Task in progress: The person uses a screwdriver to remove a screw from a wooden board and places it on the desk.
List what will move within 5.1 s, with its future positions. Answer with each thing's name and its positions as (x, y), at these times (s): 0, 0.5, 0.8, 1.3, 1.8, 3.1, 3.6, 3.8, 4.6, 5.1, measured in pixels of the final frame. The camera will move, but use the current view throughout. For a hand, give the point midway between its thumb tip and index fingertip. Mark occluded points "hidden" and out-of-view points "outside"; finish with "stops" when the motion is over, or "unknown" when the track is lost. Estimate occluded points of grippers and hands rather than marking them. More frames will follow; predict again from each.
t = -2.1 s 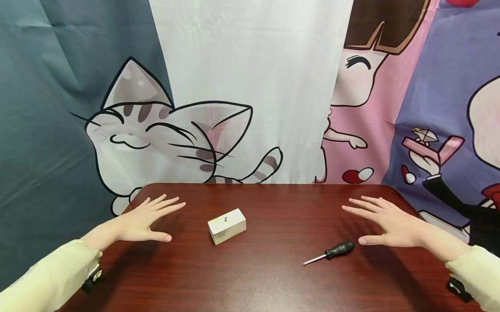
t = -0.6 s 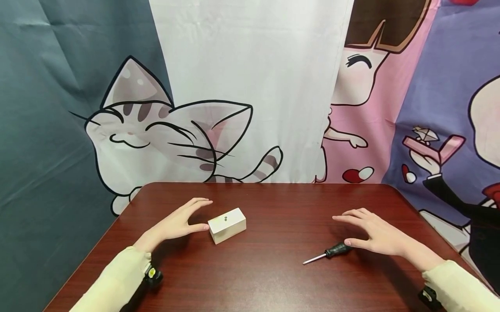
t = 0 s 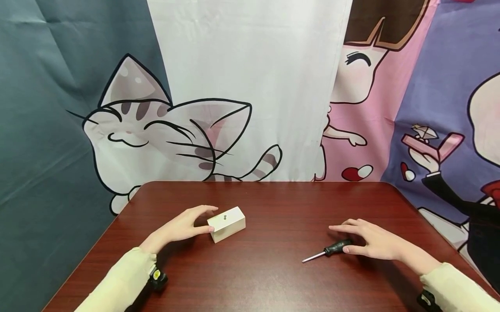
small pale wooden block: (227, 224) (227, 224) (227, 224) (227, 224) (233, 224) (251, 226) (262, 229) (264, 230) (267, 233) (270, 237)
black-handled screwdriver: (330, 250) (330, 250) (330, 250) (331, 248) (330, 240) (322, 217) (312, 207) (307, 204) (287, 198) (283, 203)
small metal screw: (225, 218) (225, 218) (225, 218) (226, 217) (232, 218) (249, 220) (260, 222) (262, 223) (266, 226) (269, 230)
left hand: (215, 220) (220, 225) (220, 225) (220, 226) (225, 226) (242, 226) (253, 229) (254, 228) (256, 231) (259, 234)
right hand: (337, 241) (339, 249) (341, 250) (342, 248) (341, 238) (327, 205) (316, 195) (312, 192) (292, 185) (287, 189)

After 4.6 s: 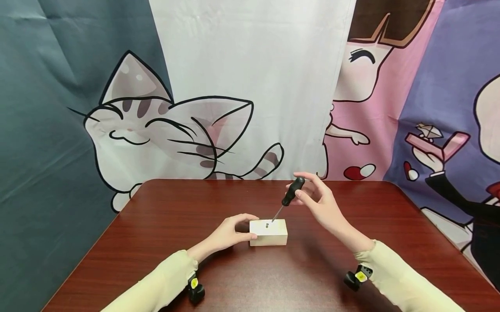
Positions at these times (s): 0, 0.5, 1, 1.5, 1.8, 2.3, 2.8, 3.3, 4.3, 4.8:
small pale wooden block: (268, 232) (271, 236) (271, 237) (273, 240) stops
black-handled screwdriver: (288, 198) (285, 202) (285, 204) (281, 208) (283, 209) (283, 208) (282, 208) stops
right hand: (294, 185) (289, 188) (288, 191) (281, 191) (281, 194) (278, 194) (278, 194) (277, 189) (275, 191) (277, 194)

